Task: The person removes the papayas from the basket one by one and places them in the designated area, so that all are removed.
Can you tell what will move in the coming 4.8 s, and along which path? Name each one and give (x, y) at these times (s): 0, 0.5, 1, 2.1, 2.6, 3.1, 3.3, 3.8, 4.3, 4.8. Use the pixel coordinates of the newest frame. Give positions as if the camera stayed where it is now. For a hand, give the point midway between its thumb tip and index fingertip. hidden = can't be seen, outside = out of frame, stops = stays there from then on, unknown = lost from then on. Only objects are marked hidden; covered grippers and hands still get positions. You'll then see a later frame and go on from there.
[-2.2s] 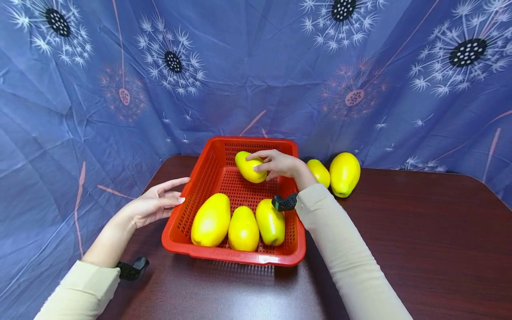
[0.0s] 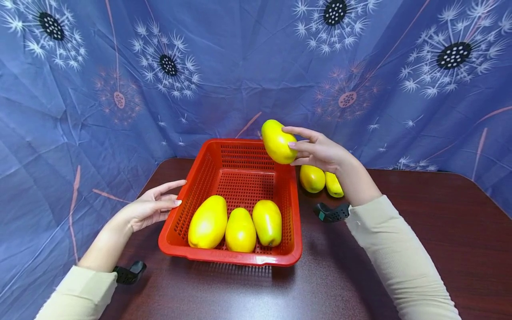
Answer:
yellow papaya: (278, 142) (299, 141) (319, 145) (350, 153) (357, 157) (366, 163) (368, 165) (373, 171) (377, 175) (377, 180)
right hand: (291, 136) (312, 135) (333, 140) (368, 149) (375, 155) (383, 161) (386, 164) (391, 170) (394, 174) (393, 179)

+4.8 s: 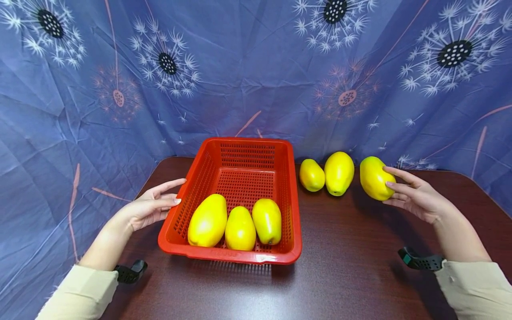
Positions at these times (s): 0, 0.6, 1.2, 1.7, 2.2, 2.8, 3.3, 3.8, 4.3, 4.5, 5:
right hand: (393, 177) (389, 181) (380, 180) (376, 174) (372, 169) (372, 169) (377, 168) (385, 160) (358, 154) (344, 157) (312, 170)

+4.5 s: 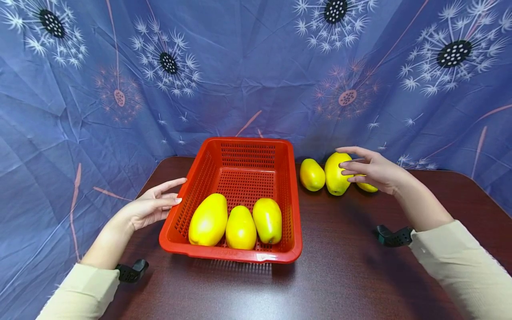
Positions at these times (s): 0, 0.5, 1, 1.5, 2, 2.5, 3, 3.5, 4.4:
yellow papaya: (267, 221) (267, 221) (267, 221) (267, 221) (267, 220) (265, 215) (258, 205) (256, 204) (255, 203)
right hand: (344, 157) (312, 170) (284, 177) (266, 197) (262, 211) (255, 208) (248, 198) stops

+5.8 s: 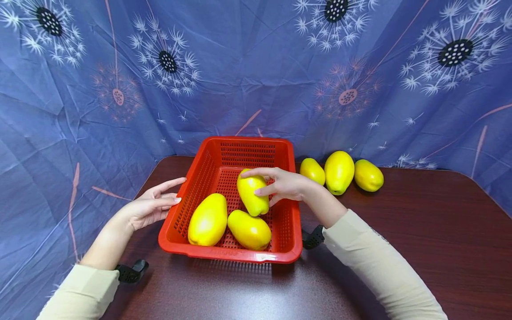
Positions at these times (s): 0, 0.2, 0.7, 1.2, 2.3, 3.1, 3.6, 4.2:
yellow papaya: (253, 192) (255, 191) (263, 186) (277, 179) (313, 182) (324, 201) (324, 212) (321, 214)
right hand: (253, 185) (255, 184) (265, 177) (282, 169) (319, 172) (330, 190) (328, 201) (325, 204)

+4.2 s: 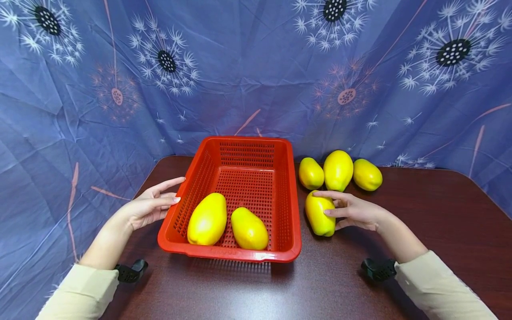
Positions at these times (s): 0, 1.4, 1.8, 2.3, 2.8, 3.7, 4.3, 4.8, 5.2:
right hand: (324, 203) (324, 201) (324, 201) (325, 200) (328, 197) (302, 167) (262, 165) (249, 173) (239, 186)

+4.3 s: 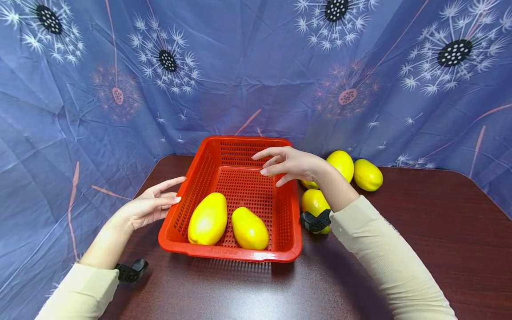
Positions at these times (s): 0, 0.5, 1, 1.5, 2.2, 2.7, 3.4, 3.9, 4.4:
yellow papaya: (250, 229) (250, 229) (250, 229) (250, 229) (252, 232) (252, 232) (247, 227) (243, 219) (240, 203)
right hand: (263, 165) (250, 172) (240, 185) (240, 207) (240, 226) (242, 227) (240, 218) (237, 206) (238, 188)

